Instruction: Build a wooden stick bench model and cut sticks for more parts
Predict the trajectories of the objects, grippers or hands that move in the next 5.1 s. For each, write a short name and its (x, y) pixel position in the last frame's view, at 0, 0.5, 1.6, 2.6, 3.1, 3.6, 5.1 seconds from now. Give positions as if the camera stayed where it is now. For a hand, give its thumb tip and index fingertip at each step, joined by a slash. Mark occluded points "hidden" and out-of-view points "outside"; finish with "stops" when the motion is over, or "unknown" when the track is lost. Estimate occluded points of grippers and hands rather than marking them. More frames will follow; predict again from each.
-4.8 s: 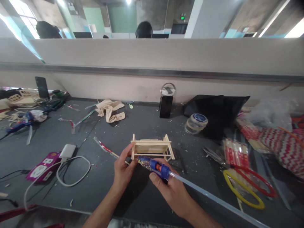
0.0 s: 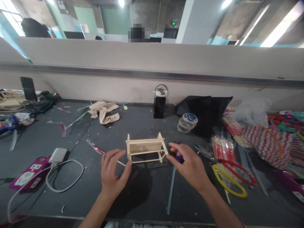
left hand: (129, 161)/(127, 153) (157, 152)/(158, 146) (153, 152)/(157, 152) (152, 152)/(157, 151) (155, 153)/(157, 149) (131, 158)/(125, 145) (127, 158)/(127, 148)
right hand: (168, 155)/(168, 145) (166, 153)/(165, 149) (166, 152)/(164, 150) (165, 153)/(163, 151) (165, 154)/(163, 152) (165, 155)/(163, 152) (164, 156)/(162, 154)

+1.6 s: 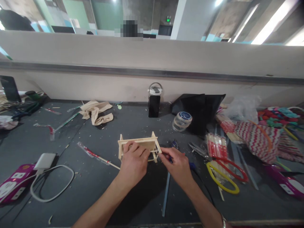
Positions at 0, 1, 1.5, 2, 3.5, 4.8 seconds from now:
left hand: (147, 154)/(151, 154) (146, 153)/(151, 153) (148, 154)/(151, 151) (124, 161)/(117, 148) (120, 161)/(119, 151) (149, 157)/(154, 153)

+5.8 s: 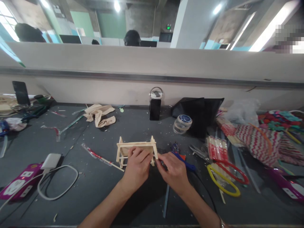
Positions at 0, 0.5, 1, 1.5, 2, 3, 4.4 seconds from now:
left hand: (149, 159)/(155, 156) (130, 163)/(126, 149) (121, 162)/(117, 147) (121, 162)/(119, 155) (120, 163)/(121, 158) (119, 165)/(120, 159) (117, 138)/(124, 136)
right hand: (158, 159)/(155, 158) (158, 160)/(157, 156) (157, 161)/(155, 156) (157, 161)/(155, 156) (157, 161)/(155, 157) (156, 161)/(154, 158) (159, 131)/(155, 129)

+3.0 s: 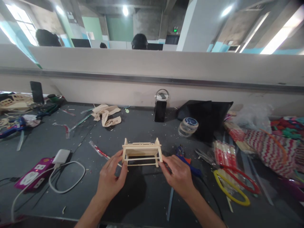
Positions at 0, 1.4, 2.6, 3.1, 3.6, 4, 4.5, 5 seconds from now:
wooden stick bench model: (142, 152) (143, 153) (140, 144) (138, 138) (133, 113) stops
left hand: (125, 163)/(126, 158) (123, 138)/(130, 136) (118, 141)/(120, 130) (122, 134)/(128, 128) (123, 107)/(129, 109) (125, 112)/(128, 113) stops
right hand: (161, 162)/(159, 159) (165, 133)/(160, 130) (166, 134)/(162, 125) (156, 133)/(149, 132) (142, 108)/(140, 112) (137, 110)/(137, 110) (132, 108)/(132, 109) (141, 104)/(140, 107)

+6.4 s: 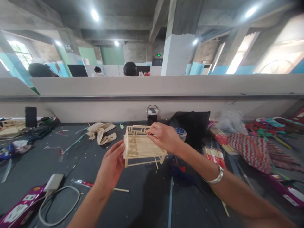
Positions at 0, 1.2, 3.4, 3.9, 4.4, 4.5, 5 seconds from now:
wooden stick bench model: (144, 146) (157, 166) hidden (132, 125) stops
chopstick in red and clear wrapper: (91, 185) (91, 185) (91, 185) (91, 185) (95, 184) (91, 186) (127, 170)
short wooden stick: (156, 164) hidden (153, 160) (164, 179) (176, 195) (178, 194) (169, 186)
left hand: (126, 145)/(126, 141) (136, 168)/(137, 161) unknown
right hand: (149, 135)/(147, 135) (161, 149)/(163, 149) (156, 163)/(157, 165) (169, 183)/(162, 176) (180, 203)/(176, 198) (182, 202)/(179, 196) (170, 194)/(168, 189)

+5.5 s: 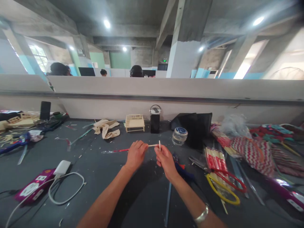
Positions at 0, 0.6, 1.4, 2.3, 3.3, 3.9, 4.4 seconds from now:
chopstick in red and clear wrapper: (127, 150) (137, 153) (155, 142) (157, 140) (155, 141) (149, 149) (142, 160)
short wooden stick: (160, 147) (160, 151) (161, 156) (163, 155) (162, 156) (157, 161) (152, 169)
left hand: (147, 148)/(148, 148) (156, 169)/(159, 151) (140, 140)/(140, 139) (146, 134)/(146, 138) unknown
right hand: (156, 149)/(155, 149) (151, 159)/(148, 161) (157, 152)/(153, 157) (158, 150)/(155, 155) (157, 150)/(154, 156) (153, 158)/(152, 162) (145, 134)/(145, 134)

